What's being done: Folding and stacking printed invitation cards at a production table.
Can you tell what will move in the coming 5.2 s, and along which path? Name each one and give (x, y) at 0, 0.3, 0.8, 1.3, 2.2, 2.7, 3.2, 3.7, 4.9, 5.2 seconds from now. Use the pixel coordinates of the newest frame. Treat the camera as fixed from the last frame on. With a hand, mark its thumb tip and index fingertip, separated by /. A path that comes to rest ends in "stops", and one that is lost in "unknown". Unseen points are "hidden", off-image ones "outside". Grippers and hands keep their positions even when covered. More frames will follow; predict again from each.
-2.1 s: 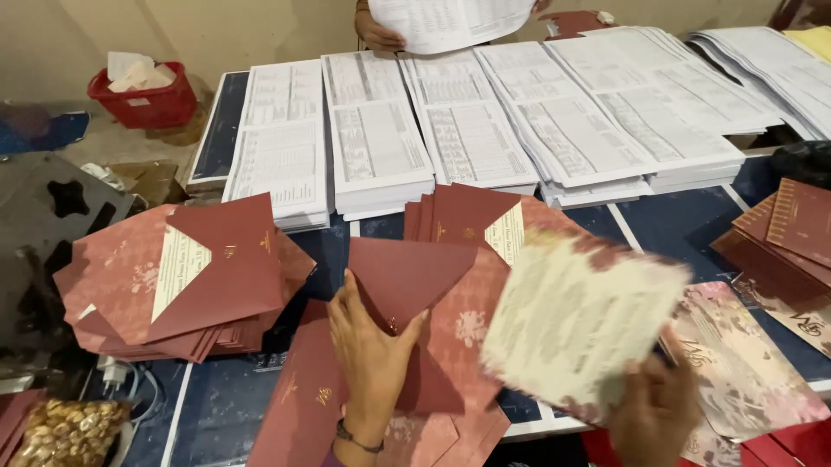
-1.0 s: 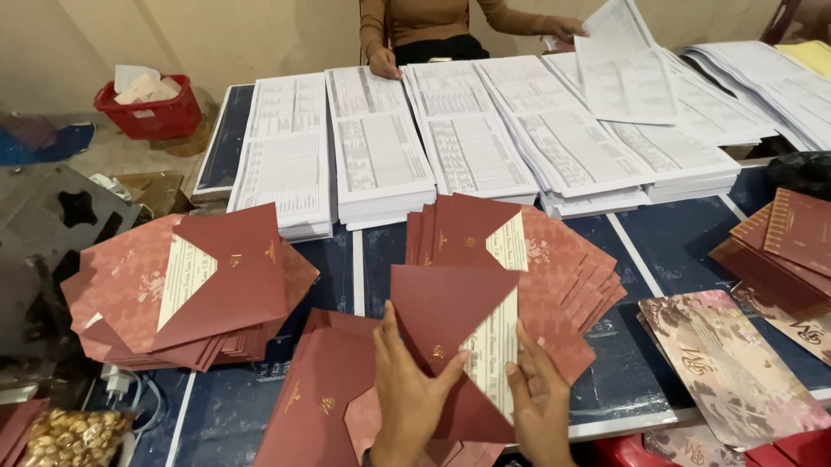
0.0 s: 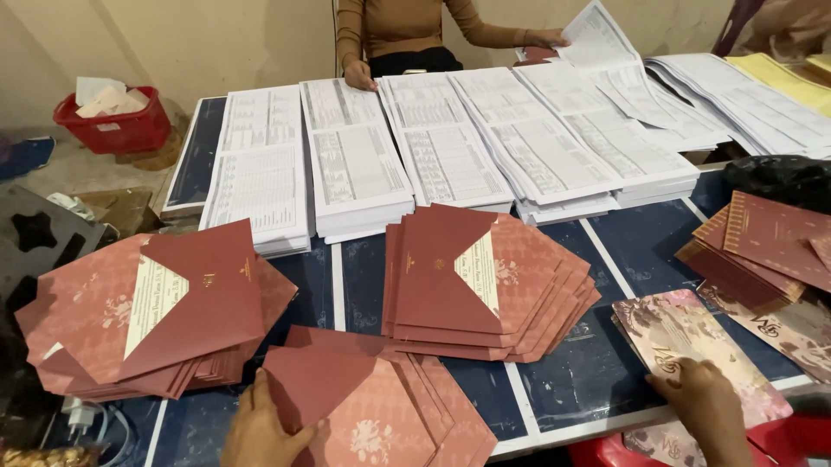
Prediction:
maroon envelope: (340, 413) (321, 413) (378, 401) (409, 365) (406, 365) (455, 303) (471, 261) stops
floral invitation card: (688, 348) (689, 349) (698, 342) (583, 343) (477, 364) (484, 300) (487, 263) stops
maroon envelope: hidden hidden hidden (293, 428) (293, 428) (293, 428) (343, 402) (334, 390) (401, 360) (411, 356)
floral invitation card: hidden hidden hidden (709, 361) (709, 361) (709, 361) (709, 361) (701, 352) (493, 370) (486, 362)
left hand: (325, 419)/(253, 368) (302, 414)/(236, 364) (364, 388)/(295, 342) (404, 346)/(327, 306) (407, 360)/(330, 320) (382, 379)/(310, 339) (323, 427)/(257, 376) (314, 409)/(269, 348) (401, 355)/(326, 310) (417, 352)/(341, 310)
right hand: (647, 378)/(677, 386) (654, 374)/(681, 382) (699, 362)/(695, 340) (640, 372)/(675, 332) (517, 372)/(528, 328) (497, 307)/(502, 288) (581, 300)/(625, 272) (663, 383)/(673, 371) (544, 379)/(560, 337) (533, 374)/(549, 332)

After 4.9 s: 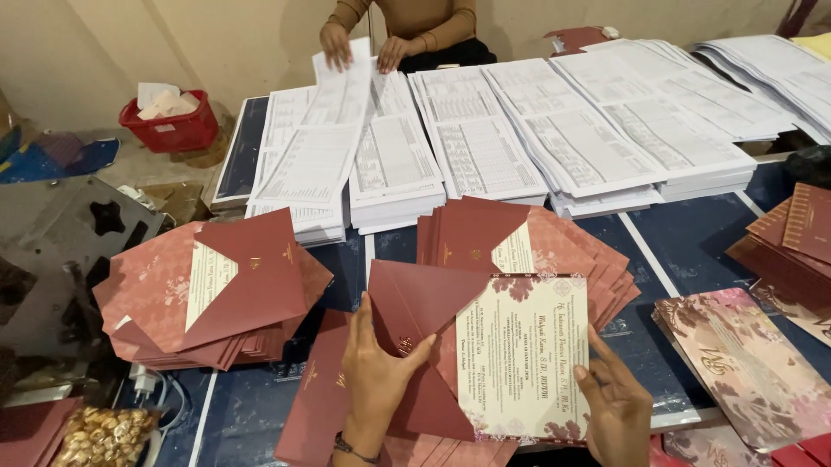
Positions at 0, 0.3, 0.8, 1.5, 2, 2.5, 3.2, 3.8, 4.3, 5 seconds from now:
maroon envelope: (431, 344) (440, 340) (482, 307) (501, 249) (501, 249) (501, 249) (501, 249) hidden hidden hidden
floral invitation card: (522, 355) (515, 347) (513, 305) (515, 252) (515, 252) (515, 252) (515, 252) hidden hidden hidden
maroon envelope: (325, 387) (325, 387) (325, 387) (369, 375) (367, 378) (443, 335) (473, 357) (500, 236) (494, 251) (494, 251)
floral invitation card: (743, 363) (743, 363) (743, 363) (743, 363) (744, 348) (682, 342) (526, 368) (522, 233) (512, 249) (512, 249)
maroon envelope: hidden hidden hidden hidden hidden (346, 385) (346, 385) (376, 381) (382, 375) (386, 360)
left hand: (431, 339)/(361, 293) (446, 336)/(375, 293) (421, 346)/(357, 301) (339, 387)/(283, 347) (338, 388)/(280, 347) (428, 334)/(360, 289) (480, 357)/(408, 308) (380, 386)/(316, 336) (367, 377)/(302, 342) (362, 354)/(293, 314)
right hand: (575, 368)/(593, 328) (564, 363)/(582, 322) (528, 321)/(538, 283) (693, 321)/(777, 314) (665, 371)/(703, 370) (747, 384)/(791, 358) (544, 380)/(566, 336) (551, 234)/(566, 209) (666, 367)/(714, 366) unknown

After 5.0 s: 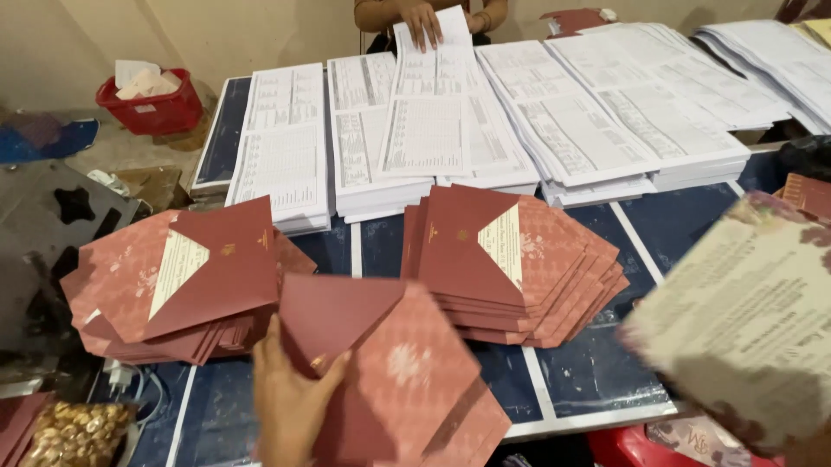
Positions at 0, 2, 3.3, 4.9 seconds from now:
maroon envelope: (370, 363) (485, 248) (480, 228) (480, 228)
floral invitation card: hidden (758, 354) (751, 346) (520, 338)

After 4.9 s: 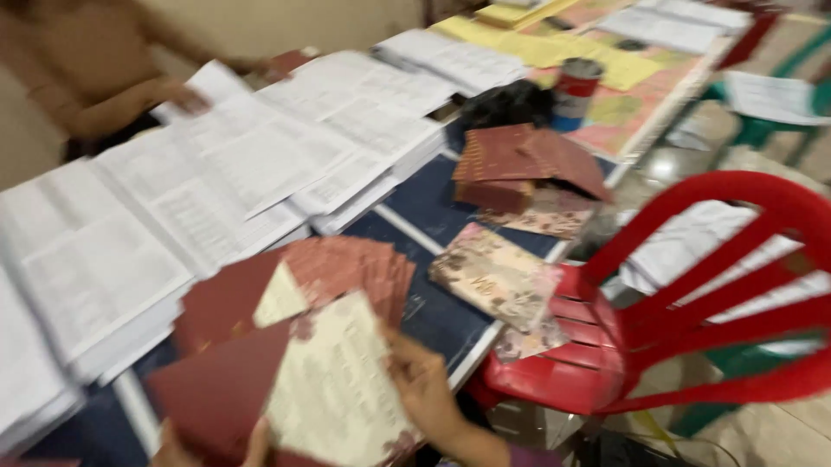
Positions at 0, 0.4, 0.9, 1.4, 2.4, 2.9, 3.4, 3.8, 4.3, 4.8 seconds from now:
maroon envelope: hidden (287, 421) (240, 309) (215, 321) (215, 321) (215, 321) (215, 321) (215, 321) hidden hidden
floral invitation card: (331, 383) (329, 399) (263, 289) (254, 299) (254, 299) (254, 299) (254, 299) (254, 299) hidden hidden
maroon envelope: hidden outside outside outside outside outside (290, 453) (277, 385) (254, 311) (254, 311)
floral invitation card: (496, 275) (496, 275) (496, 275) (491, 272) (503, 239) (367, 393) (348, 416) (299, 370) (272, 297) (272, 297)
floral invitation card: hidden hidden hidden hidden hidden (465, 306) (465, 306) (465, 306) (465, 306) (482, 280)
right hand: (380, 362)/(376, 336) (343, 393)/(342, 354) (289, 267)/(292, 238) (493, 240)/(517, 236) (551, 286)/(543, 269) (420, 395)/(417, 352) (380, 432)/(376, 380) (327, 376)/(318, 341) (384, 292)/(396, 255) (475, 307)/(483, 288)

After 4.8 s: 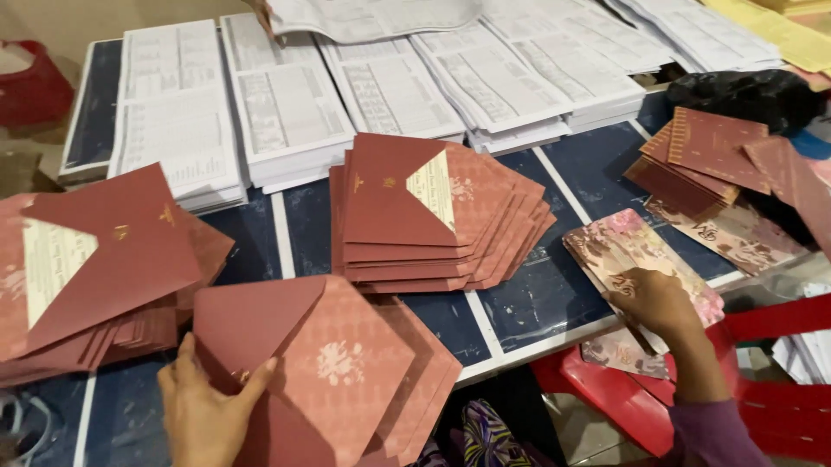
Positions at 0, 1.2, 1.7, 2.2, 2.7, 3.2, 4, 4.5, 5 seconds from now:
maroon envelope: (299, 370) (428, 326) (406, 170) (405, 193) (405, 193) (405, 193) hidden hidden hidden
floral invitation card: (639, 270) (457, 334) (434, 161) (424, 190) (424, 190) (424, 190) hidden hidden hidden
maroon envelope: hidden (271, 374) (316, 359) (299, 377) (355, 331) (373, 313) (399, 217) (408, 188) (408, 188)
floral invitation card: hidden (639, 284) (639, 284) (638, 268) (652, 255) (484, 323) (438, 215) (430, 182) (430, 182)
maroon envelope: hidden hidden hidden hidden hidden (255, 380) (255, 380) (316, 357) (285, 365)
left hand: (269, 363)/(181, 341) (421, 328)/(330, 294) (323, 333)/(241, 312) (276, 361)/(186, 349) (341, 327)/(247, 291) (381, 314)/(287, 276) (320, 323)/(246, 292) (296, 343)/(227, 323) (260, 358)/(176, 342)
right hand: (608, 294)/(621, 281) (472, 337)/(480, 295) (451, 157)/(461, 128) (592, 290)/(626, 289) (715, 281)/(718, 263) (532, 325)/(545, 284) (454, 218)/(463, 185) (547, 252)/(601, 220) (616, 285)/(623, 282)

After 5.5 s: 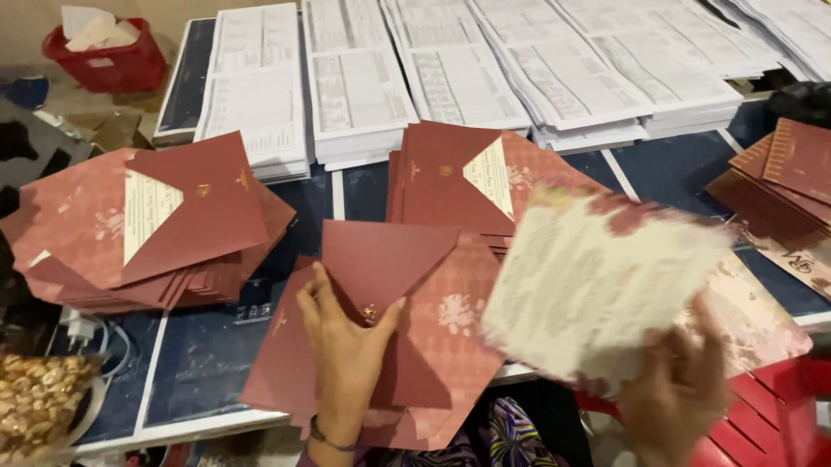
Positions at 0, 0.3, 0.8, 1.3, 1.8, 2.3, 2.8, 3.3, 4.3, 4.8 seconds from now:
maroon envelope: (409, 311) (400, 296) (449, 318) (482, 142) (491, 174) (491, 174) (491, 174) (491, 174) hidden hidden
floral invitation card: (600, 292) (521, 319) (474, 322) (509, 144) (513, 177) (513, 177) (513, 177) (513, 177) hidden hidden
maroon envelope: (286, 350) (286, 350) (286, 350) (355, 336) (347, 341) (368, 316) (409, 284) (437, 303) (473, 177) (473, 177)
floral invitation card: (753, 318) (753, 318) (753, 318) (753, 318) (709, 286) (766, 264) (546, 313) (506, 320) (491, 171) (491, 171)
maroon envelope: hidden hidden hidden hidden hidden hidden (307, 343) (307, 343) (363, 337) (349, 332)
left hand: (398, 301)/(311, 264) (411, 299)/(322, 256) (445, 311)/(361, 273) (354, 310)/(287, 278) (326, 336)/(265, 302) (344, 313)/(266, 278) (413, 288)/(329, 249) (446, 303)/(365, 259) (349, 324)/(297, 290) (326, 320)/(267, 284)
right hand: (655, 331)/(701, 300) (577, 338)/(599, 298) (485, 336)/(501, 296) (543, 158)/(545, 124) (648, 306)/(699, 303) (804, 316)/(806, 303) (597, 343)/(628, 306) (534, 338)/(552, 297) (621, 233)/(659, 217) (678, 309)/(711, 342)

